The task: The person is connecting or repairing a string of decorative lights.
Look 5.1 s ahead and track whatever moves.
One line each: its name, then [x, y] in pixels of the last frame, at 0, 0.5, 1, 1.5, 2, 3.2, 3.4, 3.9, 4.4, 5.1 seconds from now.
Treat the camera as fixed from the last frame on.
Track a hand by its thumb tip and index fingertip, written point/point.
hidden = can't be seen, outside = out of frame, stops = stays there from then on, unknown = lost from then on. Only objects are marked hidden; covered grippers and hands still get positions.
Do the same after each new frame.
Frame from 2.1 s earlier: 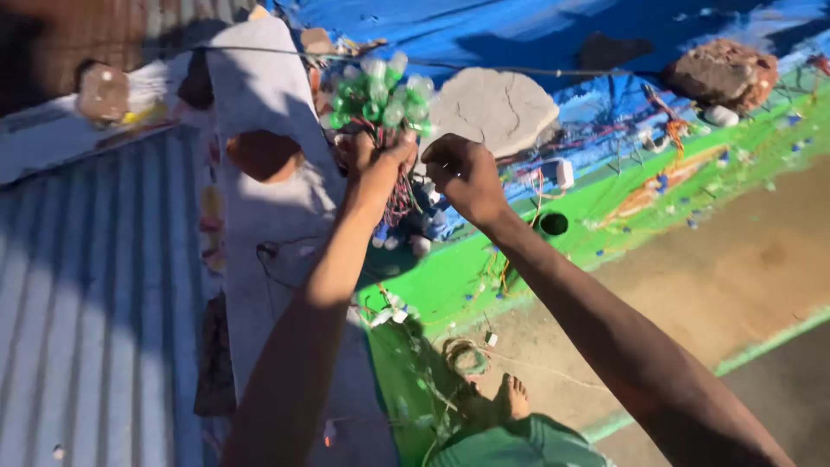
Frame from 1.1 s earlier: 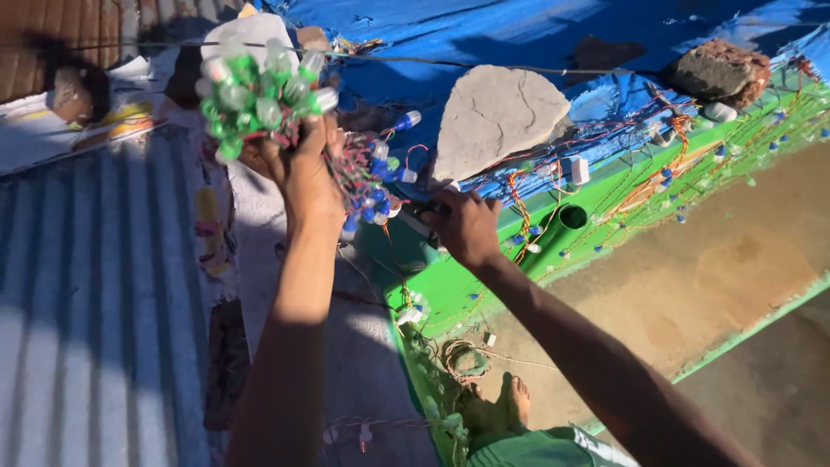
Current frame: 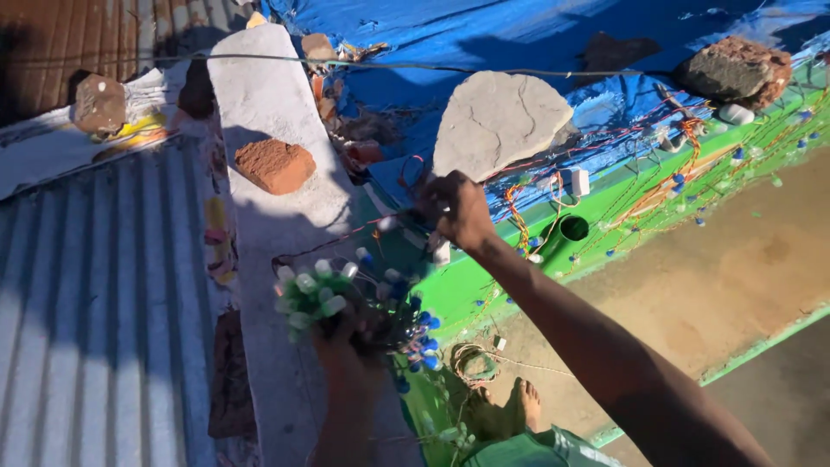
bundle of green and blue string lights: [358, 314] [375, 257] [391, 239] [397, 237] [397, 241] [391, 247] stops
left hand: [359, 312]/[344, 308] [387, 229]/[378, 230] [392, 225]/[385, 215] [401, 223]/[388, 216] [393, 229]/[385, 220] [401, 236]/[394, 217] [401, 235]/[395, 219] [394, 231]/[385, 212] [394, 223]/[388, 213] [392, 222]/[385, 216]
right hand: [422, 208]/[427, 195] [409, 244]/[413, 226] [426, 223]/[422, 217] [429, 222]/[422, 213] [411, 226]/[415, 214] [424, 235]/[421, 223] [425, 234]/[421, 219] [416, 243]/[401, 222] [419, 246]/[413, 233] [420, 229]/[418, 214]

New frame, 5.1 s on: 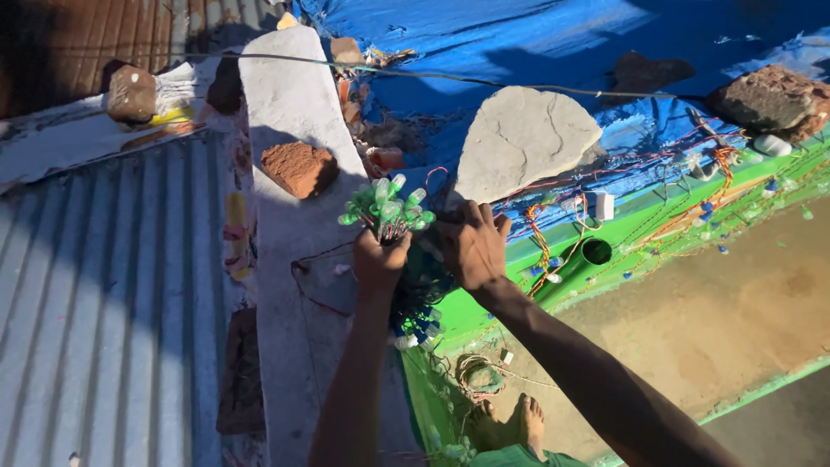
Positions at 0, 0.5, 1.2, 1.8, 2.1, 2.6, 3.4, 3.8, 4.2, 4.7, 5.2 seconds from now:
left hand: [408, 234]/[401, 228] [410, 235]/[400, 229] [420, 235]/[411, 221] [420, 233]/[413, 219] [413, 229]/[408, 227] [419, 233]/[406, 216] [418, 236]/[409, 230] [416, 236]/[403, 215] [415, 228]/[406, 207] [416, 231]/[413, 234] [412, 228]/[410, 209]
right hand: [435, 243]/[434, 227] [442, 240]/[430, 219] [446, 249]/[435, 228] [433, 241]/[436, 230] [432, 242]/[436, 231] [436, 235]/[439, 221] [449, 256]/[437, 234] [443, 255]/[434, 237] [444, 250]/[434, 231] [439, 248]/[434, 228] [432, 244]/[428, 229]

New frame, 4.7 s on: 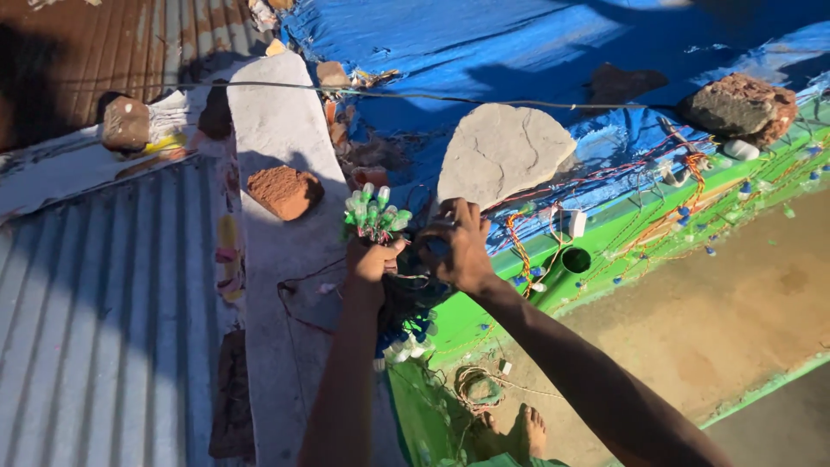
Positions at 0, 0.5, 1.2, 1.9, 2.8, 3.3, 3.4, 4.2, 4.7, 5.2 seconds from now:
left hand: [406, 244]/[403, 247] [399, 242]/[396, 223] [403, 249]/[401, 239] [396, 246]/[392, 237] [402, 244]/[395, 234] [401, 251]/[390, 231] [404, 248]/[398, 232] [401, 244]/[394, 239] [406, 249]/[400, 238] [410, 249]/[400, 235]
right hand: [424, 259]/[419, 240] [418, 256]/[412, 241] [419, 267]/[421, 242] [429, 262]/[427, 257] [419, 257]/[412, 240] [427, 255]/[426, 235] [427, 253]/[429, 234] [416, 249]/[421, 233] [426, 250]/[422, 231] [423, 245]/[427, 229]

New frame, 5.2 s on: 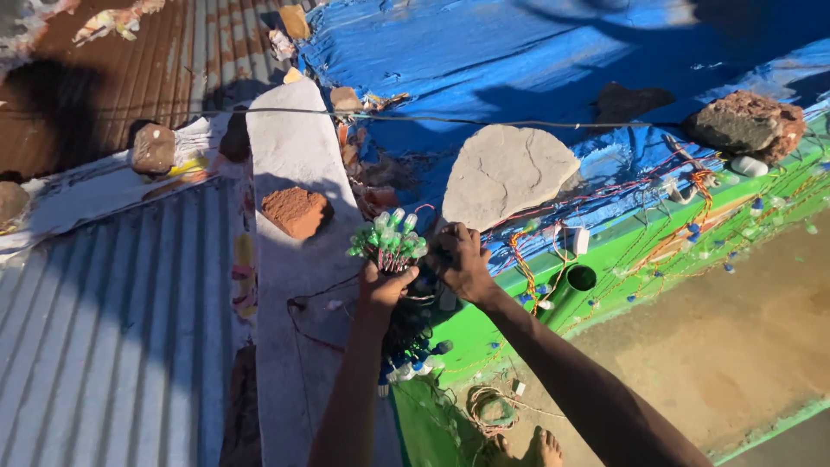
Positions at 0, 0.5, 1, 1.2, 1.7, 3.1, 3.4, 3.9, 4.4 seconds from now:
bundle of green and blue string lights: [399, 288] [402, 288] [399, 289] [400, 291] [382, 301] [411, 252] [450, 241] [532, 254] [548, 252]
left hand: [414, 269]/[404, 256] [410, 262]/[407, 255] [407, 264]/[403, 258] [407, 271]/[406, 263] [376, 291]/[380, 286] [418, 248]/[420, 228] [461, 227]/[457, 218] [534, 240]/[537, 228] [570, 225]/[568, 222]
right hand: [427, 266]/[431, 249] [441, 290]/[438, 265] [451, 266]/[451, 245] [449, 259]/[438, 230] [442, 284]/[430, 280] [571, 242]/[563, 245] [620, 340]/[615, 329] [759, 447]/[747, 439] outside

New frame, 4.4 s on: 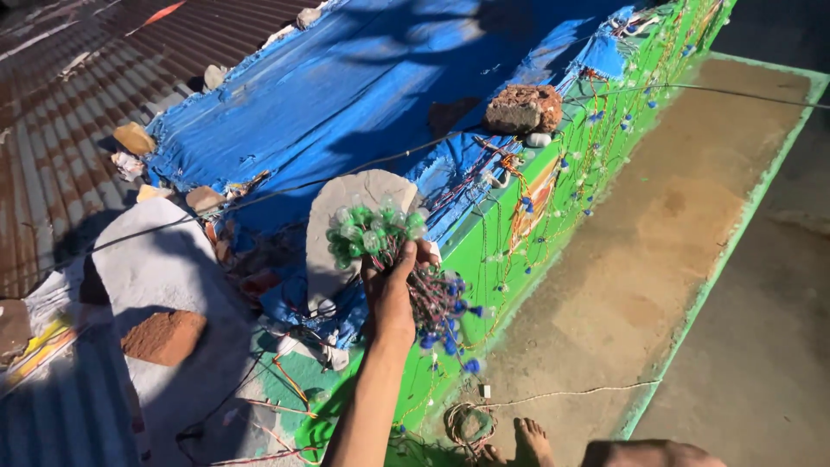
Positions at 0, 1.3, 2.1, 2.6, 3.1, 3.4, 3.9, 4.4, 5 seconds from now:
bundle of green and blue string lights: [407, 275] [494, 340] [435, 245] [408, 276] [436, 291] [552, 270] [441, 260] [430, 216] [468, 222]
left hand: [414, 246]/[414, 243] [457, 335]/[477, 295] [424, 212]/[420, 222] [393, 251]/[391, 257] [433, 264]/[419, 270] [538, 222]/[512, 224] [446, 224]/[429, 227] [425, 176]/[413, 187] [444, 198]/[446, 209]
right hand: outside/[603, 453] [478, 341]/[479, 328] [494, 342]/[487, 306] [583, 298]/[593, 315] [652, 226]/[634, 228] [560, 221]/[551, 216] [648, 204]/[646, 223] [535, 284]/[530, 284] [475, 280]/[469, 301]

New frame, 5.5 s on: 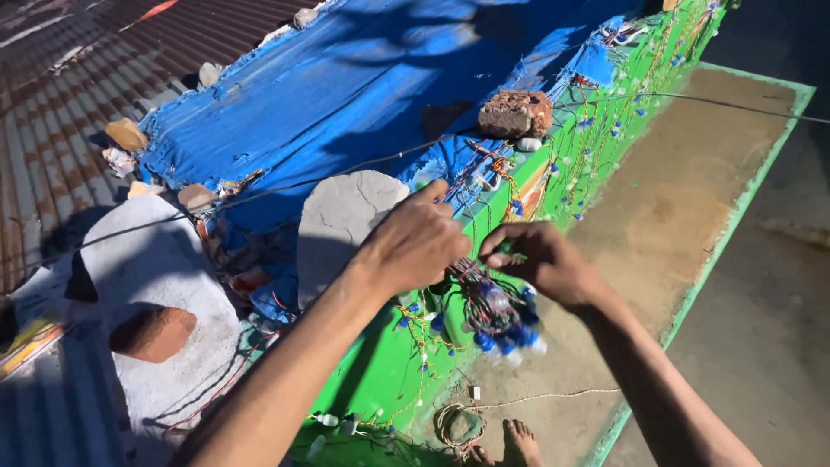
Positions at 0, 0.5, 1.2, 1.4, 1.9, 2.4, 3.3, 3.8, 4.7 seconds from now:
bundle of green and blue string lights: [477, 283] [451, 263] [445, 283] [456, 288] [455, 246] [451, 261] [456, 281] [460, 277] [471, 279]
left hand: [438, 245]/[434, 257] [415, 238]/[428, 196] [440, 284]/[430, 272] [452, 290]/[433, 278] [446, 225]/[443, 214] [445, 240]/[444, 231] [448, 260]/[443, 239] [452, 265]/[448, 235] [454, 270]/[450, 255]
right hand: [490, 262]/[488, 256] [477, 242]/[468, 247] [467, 282]/[472, 272] [470, 276]/[481, 259] [461, 225]/[467, 204] [458, 252]/[457, 233] [459, 269]/[465, 251] [462, 265]/[479, 256] [473, 272]/[475, 268]

